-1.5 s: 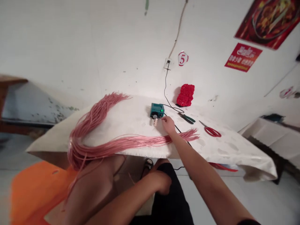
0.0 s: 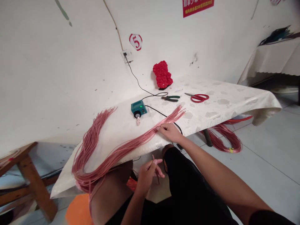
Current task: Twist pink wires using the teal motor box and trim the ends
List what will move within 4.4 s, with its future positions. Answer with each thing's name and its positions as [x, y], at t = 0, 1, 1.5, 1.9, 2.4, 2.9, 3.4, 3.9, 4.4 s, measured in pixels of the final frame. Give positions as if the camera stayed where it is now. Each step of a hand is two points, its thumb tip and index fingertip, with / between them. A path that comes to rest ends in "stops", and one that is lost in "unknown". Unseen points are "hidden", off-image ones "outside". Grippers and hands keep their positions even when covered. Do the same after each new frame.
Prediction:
thin pink wire strands: [156, 170] [160, 169] [162, 195] [167, 196] [169, 190] [166, 192] [163, 199] [161, 201] [154, 207]
left hand: [158, 159]/[163, 162] [161, 171]/[163, 177] [148, 170]/[151, 170] [144, 170]/[144, 174] [115, 187]/[119, 182] [118, 189]/[116, 177] [113, 194]/[116, 189] [152, 208]/[156, 223] [152, 224]/[156, 219]
right hand: [157, 127]/[167, 132] [163, 161]/[172, 173] [169, 179]/[183, 193] [178, 175]/[189, 191] [194, 152]/[199, 168] [194, 157]/[197, 172] [194, 158]/[197, 174] [200, 155]/[201, 180] [153, 189]/[164, 203]

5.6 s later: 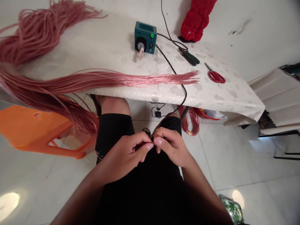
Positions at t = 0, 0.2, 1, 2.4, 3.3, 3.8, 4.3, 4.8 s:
thin pink wire strands: [153, 143] [151, 143] [151, 154] [150, 153] [154, 154] [152, 143] stops
left hand: [152, 144]/[149, 153] [150, 144]/[151, 153] [149, 156]/[141, 174] [146, 152]/[145, 163] [150, 156]/[150, 161] [148, 144]/[149, 150] [148, 147]/[150, 151] [147, 146]/[149, 151]
right hand: [153, 138]/[158, 148] [151, 139]/[157, 151] [153, 148]/[161, 160] [151, 150]/[158, 162] [154, 155]/[167, 160] [152, 150]/[158, 158] [155, 147]/[162, 156] [155, 146]/[161, 154]

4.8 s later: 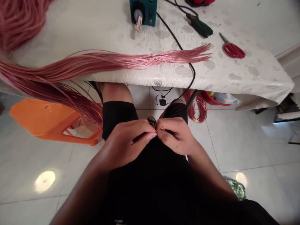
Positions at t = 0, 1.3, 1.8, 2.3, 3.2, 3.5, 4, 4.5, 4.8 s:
thin pink wire strands: [157, 130] [159, 128] [159, 127] [152, 127] [152, 130] [149, 129] [143, 142] [143, 122] [133, 128]
left hand: [150, 132]/[153, 137] [153, 131]/[156, 133] [152, 130]/[155, 133] [147, 127]/[150, 131] [146, 130]/[143, 137] [149, 127]/[148, 132] [147, 128]/[147, 133] [118, 108]/[117, 109] [92, 103]/[90, 103]
right hand: [159, 132]/[165, 140] [161, 131]/[169, 138] [162, 129]/[162, 133] [157, 130]/[157, 133] [157, 130]/[161, 136] [156, 126]/[160, 134] [155, 127]/[158, 136] [176, 117]/[178, 121] [180, 113]/[183, 114]

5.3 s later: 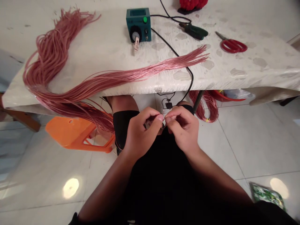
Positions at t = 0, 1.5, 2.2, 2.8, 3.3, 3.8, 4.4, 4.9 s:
thin pink wire strands: [164, 119] [163, 123] [164, 128] [166, 134] [166, 136] [158, 139] [158, 135] [159, 140]
left hand: [159, 117]/[162, 122] [150, 129]/[154, 137] [165, 131]/[168, 140] [162, 136]/[163, 148] [163, 137]/[165, 149] [165, 140]/[158, 145] [160, 139]/[156, 143] [160, 141]/[155, 146]
right hand: [168, 118]/[168, 123] [184, 106]/[171, 109] [169, 124]/[160, 126] [169, 124]/[174, 139] [168, 127]/[175, 141] [160, 133]/[171, 144] [159, 131]/[167, 141] [155, 137]/[165, 151]

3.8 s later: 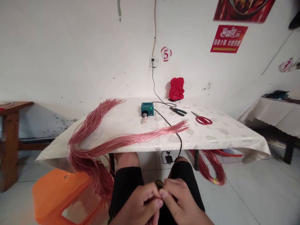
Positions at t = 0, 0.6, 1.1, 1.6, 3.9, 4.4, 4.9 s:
thin pink wire strands: [159, 198] [160, 194] [160, 198] [161, 204] hidden hidden hidden
left hand: [165, 199]/[159, 206] [161, 199]/[158, 205] [161, 199]/[157, 207] [159, 205]/[158, 210] unknown
right hand: [161, 191]/[170, 204] [160, 189]/[167, 202] [157, 193]/[166, 214] unknown

